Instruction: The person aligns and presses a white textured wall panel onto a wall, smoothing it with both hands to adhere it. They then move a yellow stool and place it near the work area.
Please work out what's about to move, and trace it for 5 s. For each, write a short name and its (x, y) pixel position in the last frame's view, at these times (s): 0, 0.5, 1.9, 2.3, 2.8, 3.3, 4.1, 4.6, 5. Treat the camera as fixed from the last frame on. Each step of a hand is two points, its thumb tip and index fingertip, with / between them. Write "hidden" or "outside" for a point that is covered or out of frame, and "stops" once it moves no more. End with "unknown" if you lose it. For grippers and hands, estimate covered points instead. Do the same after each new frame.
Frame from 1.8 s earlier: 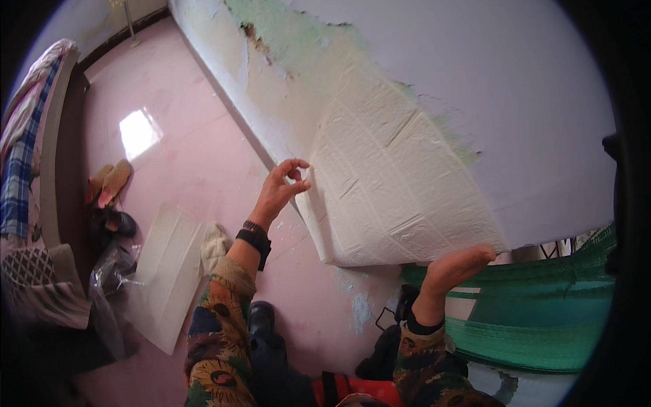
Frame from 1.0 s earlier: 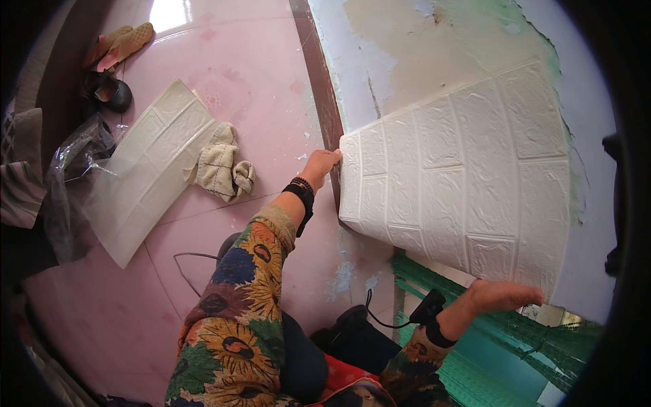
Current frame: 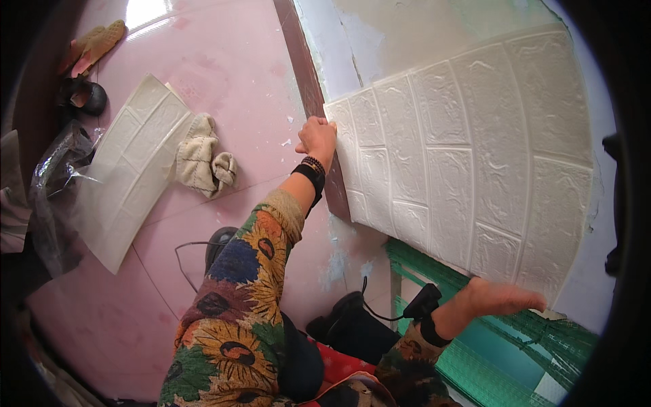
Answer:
white brick-textured wall panel: (463, 168) (461, 163) (465, 169) (438, 173) (475, 208) (468, 168) (444, 112) (425, 88) (411, 76)
left hand: (332, 125)/(327, 127) (333, 127)/(326, 126) (355, 204)/(341, 167) (360, 199)/(340, 167) (369, 186)/(367, 183) (360, 169)/(354, 160) (360, 169)/(358, 157) (353, 170)/(355, 160) (354, 190)/(353, 171)
right hand: (544, 307)/(547, 290) (544, 305)/(544, 291) (523, 303)/(528, 300) (492, 257)/(514, 262) (522, 289)/(546, 249) (536, 308)/(557, 242) (427, 219)/(437, 202) (414, 206)/(410, 191) (390, 208)/(384, 195)

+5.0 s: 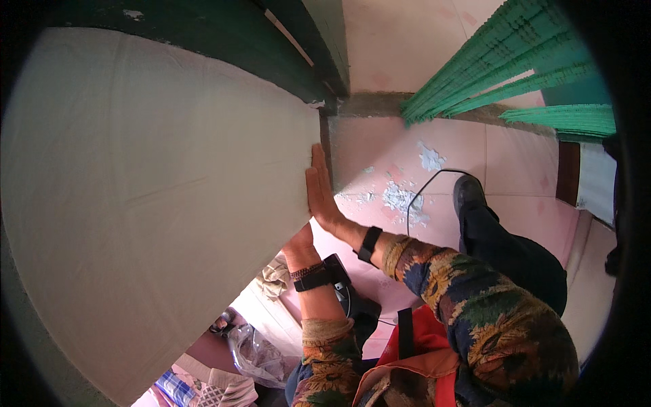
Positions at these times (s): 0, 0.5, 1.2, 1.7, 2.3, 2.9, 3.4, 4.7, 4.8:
white brick-textured wall panel: (163, 198) (166, 196) (164, 198) (164, 193) (184, 275) (190, 296) (166, 297) (163, 277) (164, 281)
left hand: (291, 199)/(279, 187) (240, 231)/(240, 204) (194, 284)/(182, 251) (165, 280)/(165, 242) (185, 298)/(174, 254) (103, 290)/(102, 257) (82, 273)/(81, 252) (99, 341)/(93, 269) (95, 337)/(92, 268)
right hand: (310, 170)/(316, 145) (290, 162)/(305, 133) (234, 236)/(235, 139) (201, 282)/(182, 164) (123, 256)/(108, 114) (102, 223)/(125, 78) (141, 267)/(88, 133) (121, 241)/(119, 108) (119, 244)/(117, 108)

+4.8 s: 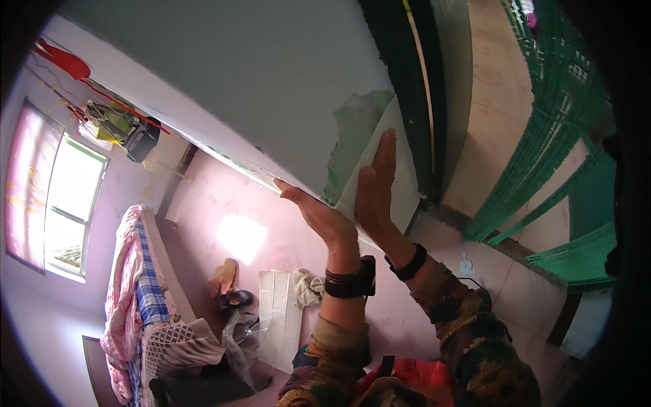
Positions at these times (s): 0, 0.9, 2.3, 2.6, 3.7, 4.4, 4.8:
white brick-textured wall panel: (354, 198) (399, 176) (388, 189) (376, 186) (352, 184) (374, 186) (369, 189)
left hand: (283, 189)/(284, 170) (328, 206)/(299, 191) (335, 193)/(314, 177) (343, 196)/(321, 179) (350, 199)/(338, 191) (363, 201)/(346, 194) (366, 202)/(353, 195)
right hand: (362, 172)/(387, 138) (356, 154)/(383, 116) (362, 166)/(378, 127) (385, 169)/(390, 142) (410, 208)/(414, 201) (399, 210)/(384, 204) (405, 209)/(394, 204)

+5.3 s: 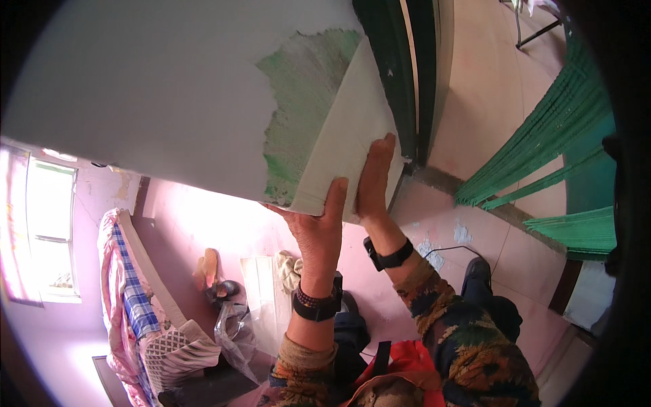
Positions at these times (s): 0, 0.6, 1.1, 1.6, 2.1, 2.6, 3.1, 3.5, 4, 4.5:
white brick-textured wall panel: (346, 148) (256, 201) (297, 173) (298, 172) (299, 172) (324, 153) (285, 172) (287, 178) (312, 158) (321, 154)
left hand: (336, 182)/(303, 169) (293, 197)/(257, 167) (292, 179)/(272, 178) (260, 160)/(251, 163) (251, 154)/(239, 159) unknown
right hand: (373, 152)/(383, 136) (339, 148)/(366, 95) (390, 165)/(385, 118) (413, 173)/(411, 112) (414, 176)/(427, 116) (422, 177)/(416, 113) (423, 177)/(422, 120) (417, 179)/(425, 120) (412, 175)/(429, 112) (386, 182)/(429, 117)

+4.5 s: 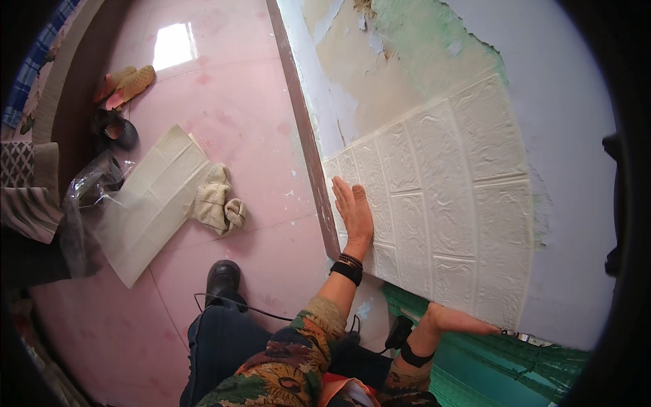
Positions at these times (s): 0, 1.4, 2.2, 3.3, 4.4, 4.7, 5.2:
white brick-textured wall panel: (442, 214) (450, 211) (448, 210) (434, 212) (441, 187) (437, 201) (435, 188)
left hand: (358, 181)/(336, 174) (345, 155)/(330, 147) (391, 163)/(365, 137) (355, 240)/(341, 224) (348, 246)/(357, 242) (350, 244)/(360, 237) (346, 253)/(366, 249)

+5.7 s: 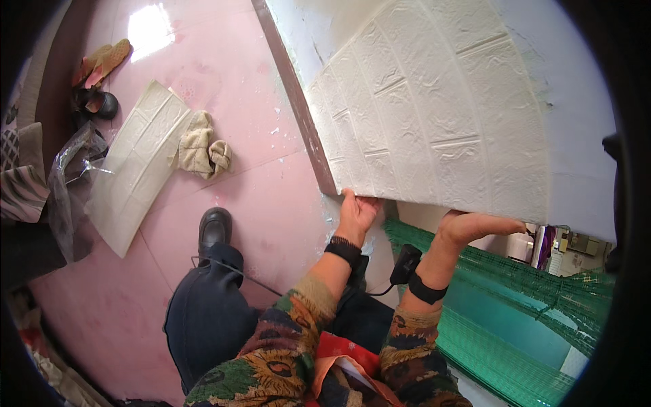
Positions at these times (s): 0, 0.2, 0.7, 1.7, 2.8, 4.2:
white brick-textured wall panel: (425, 114) (426, 114) (428, 115) (428, 115) (431, 127) (427, 131)
left hand: (345, 185)/(365, 178) (346, 183)/(367, 172) (353, 185)/(375, 173) (335, 183)/(348, 185) (324, 155)/(316, 160) (308, 115)/(300, 118)
right hand: (526, 231)/(531, 195) (524, 231)/(529, 194) (526, 231)/(530, 192) (524, 235)/(531, 196) (524, 243)/(535, 220) (496, 216)/(538, 243)

